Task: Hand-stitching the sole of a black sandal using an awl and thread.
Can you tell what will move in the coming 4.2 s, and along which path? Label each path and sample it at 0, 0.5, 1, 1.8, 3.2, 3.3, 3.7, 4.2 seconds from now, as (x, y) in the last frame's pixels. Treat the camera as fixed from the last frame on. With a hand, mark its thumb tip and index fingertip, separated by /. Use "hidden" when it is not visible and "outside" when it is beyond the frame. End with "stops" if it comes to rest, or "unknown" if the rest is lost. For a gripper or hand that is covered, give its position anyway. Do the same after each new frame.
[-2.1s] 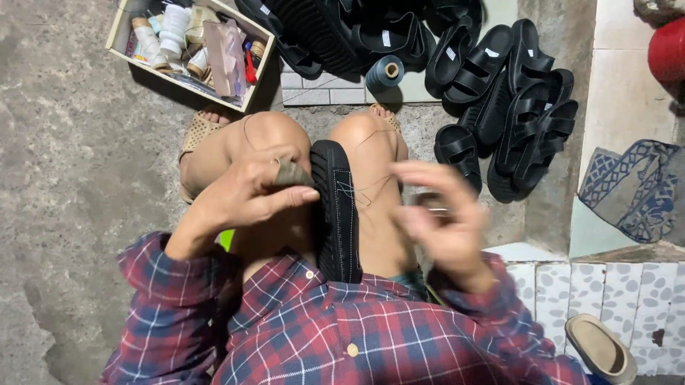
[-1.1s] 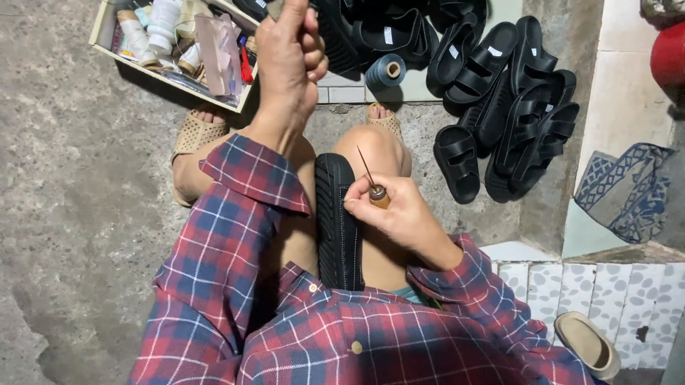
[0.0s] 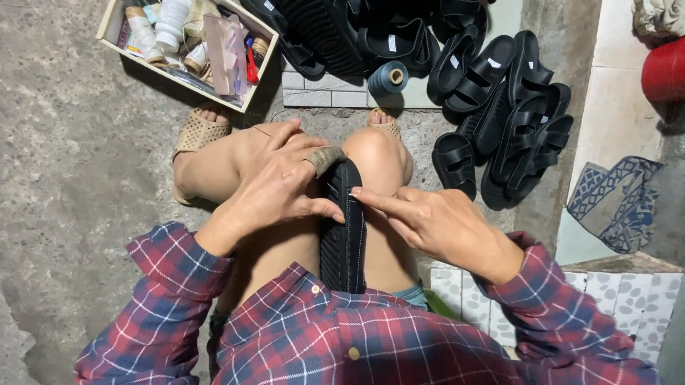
wooden-handled awl: hidden hidden hidden (339, 196) (376, 224) (382, 243) (443, 236) (395, 206)
length of stitching thread: (263, 133) (263, 133) (328, 195) (333, 198) (362, 210) (360, 212) (363, 207) (351, 215)
left hand: (342, 226)/(295, 190) (345, 219)/(299, 185) (310, 216)/(285, 214) (330, 206)/(323, 200) (333, 234)/(325, 227) (328, 231)/(329, 210) (328, 219)/(319, 224) (325, 53)/(336, 101)
right hand: (386, 218)/(356, 191) (376, 209)/(353, 192) (369, 208)/(356, 198) (384, 213)/(358, 196) (377, 234)/(368, 228) (391, 248)/(377, 244) (418, 231)/(421, 198) (365, 230)/(363, 226)

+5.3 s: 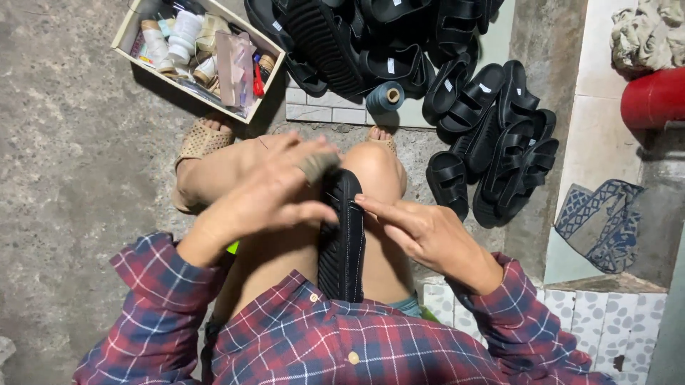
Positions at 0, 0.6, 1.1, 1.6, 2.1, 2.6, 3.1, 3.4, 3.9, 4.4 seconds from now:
wooden-handled awl: hidden hidden hidden (342, 213) (383, 206) (422, 200) (411, 221) (397, 222) (380, 231) hidden
black sandal with stitched sole: (341, 235) (348, 239) (345, 238) (346, 240) (346, 240) (349, 236) (360, 242) (357, 241) stops
length of stitching thread: hidden (276, 146) (276, 146) (333, 218) (260, 176) (381, 210) (388, 215) (386, 213) (369, 219) (378, 212)
left hand: (334, 220)/(337, 156) (358, 242)/(336, 188) (360, 237)/(322, 200) (318, 236)/(300, 235) (336, 216)/(326, 217) (342, 204)/(336, 189) (375, 220)/(363, 201) (367, 221)/(343, 234) (350, 235)/(322, 240) (336, 242)/(321, 242)
right hand: (389, 225)/(360, 197) (411, 225)/(368, 202) (406, 217)/(366, 202) (385, 225)/(372, 212) (395, 216)/(375, 211) (466, 217)/(429, 194) (426, 236)/(406, 217) (405, 240)/(393, 225) (387, 244)/(375, 237) (483, 253)/(497, 207)

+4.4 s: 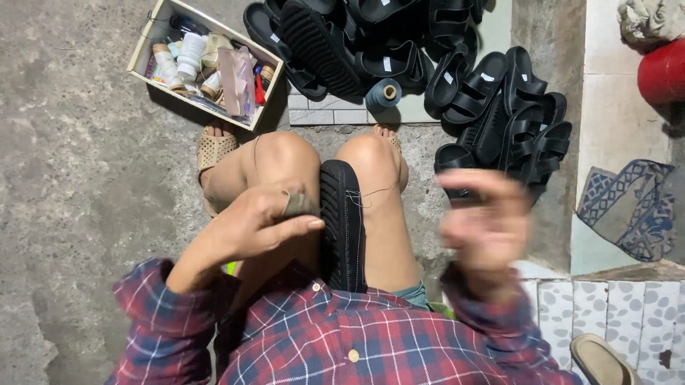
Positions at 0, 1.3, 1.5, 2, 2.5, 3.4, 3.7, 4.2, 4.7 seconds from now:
wooden-handled awl: hidden (387, 186) (385, 185) hidden hidden hidden hidden hidden (330, 203)
length of stitching thread: (360, 197) (352, 190) (351, 191) (295, 178) (324, 195) (324, 195) (297, 191) (241, 184) (325, 205)
left hand: (317, 225)/(306, 228) (356, 29)/(356, 66) (349, 29)/(349, 63) (244, 113)/(222, 119) (334, 235)/(322, 175) (342, 230)/(329, 169) (338, 222)/(316, 184) (321, 240)/(327, 237) (325, 211)/(315, 205)
right hand: (456, 225)/(466, 178) (356, 194)/(363, 197) (355, 195)/(361, 197) (377, 204)/(366, 176) (381, 230)/(351, 206) (373, 217)/(351, 207) (363, 213)/(345, 205) (366, 211)/(349, 203) (371, 213)/(351, 204)

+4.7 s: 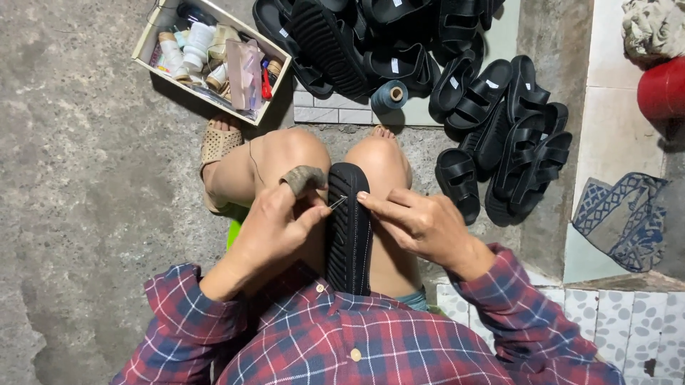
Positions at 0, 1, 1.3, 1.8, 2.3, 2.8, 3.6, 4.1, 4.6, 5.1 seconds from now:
wooden-handled awl: (340, 201) (404, 223) (381, 223) (373, 212) (371, 209) (484, 248) (366, 211) (433, 222) (398, 201) (394, 193)
length of stitching thread: (336, 203) (390, 209) (382, 205) (367, 201) (362, 199) (382, 199) (377, 198) (373, 196) (360, 201) (358, 198)
left hand: (337, 210)/(327, 203) (369, 212)/(340, 223) (356, 201)/(326, 199) (350, 191)/(315, 189) (347, 184)/(315, 189) (340, 184)/(313, 187) (340, 190)/(305, 190) (328, 214)/(324, 219) (345, 86)/(351, 112) (358, 39)/(355, 76)
right hand: (381, 213)/(362, 203) (408, 233)/(396, 223) (393, 236)/(384, 229) (380, 226)/(381, 224) (377, 222)/(368, 218) (474, 226)/(465, 227) (375, 224)/(368, 227) (407, 218)/(419, 191) (368, 211)/(366, 211) (365, 200)/(364, 203)

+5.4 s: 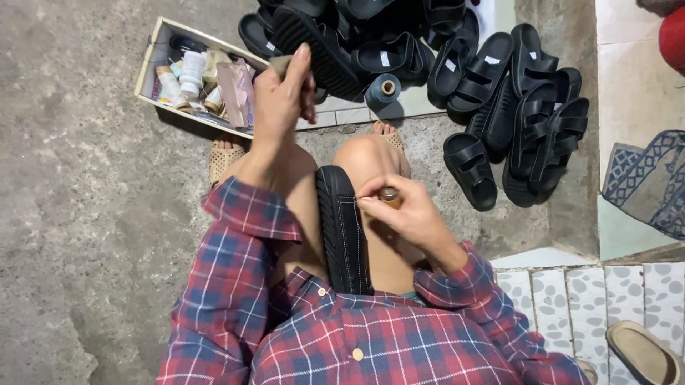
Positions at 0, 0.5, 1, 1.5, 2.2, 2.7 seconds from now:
wooden-handled awl: (390, 196) (414, 149) (401, 94) (394, 89) (402, 79) (402, 79)
length of stitching thread: (348, 200) (367, 204) stops
left hand: (302, 50)/(305, 86) (222, 156)/(212, 144) (283, 178)/(272, 155) (286, 167)/(274, 144) (282, 164)/(273, 146) (286, 159)/(277, 144)
right hand: (363, 200)/(362, 193) (407, 156)/(417, 128) (403, 97)/(400, 91) (396, 92)/(394, 87) (326, 83)/(319, 80) (275, 113)/(264, 108)

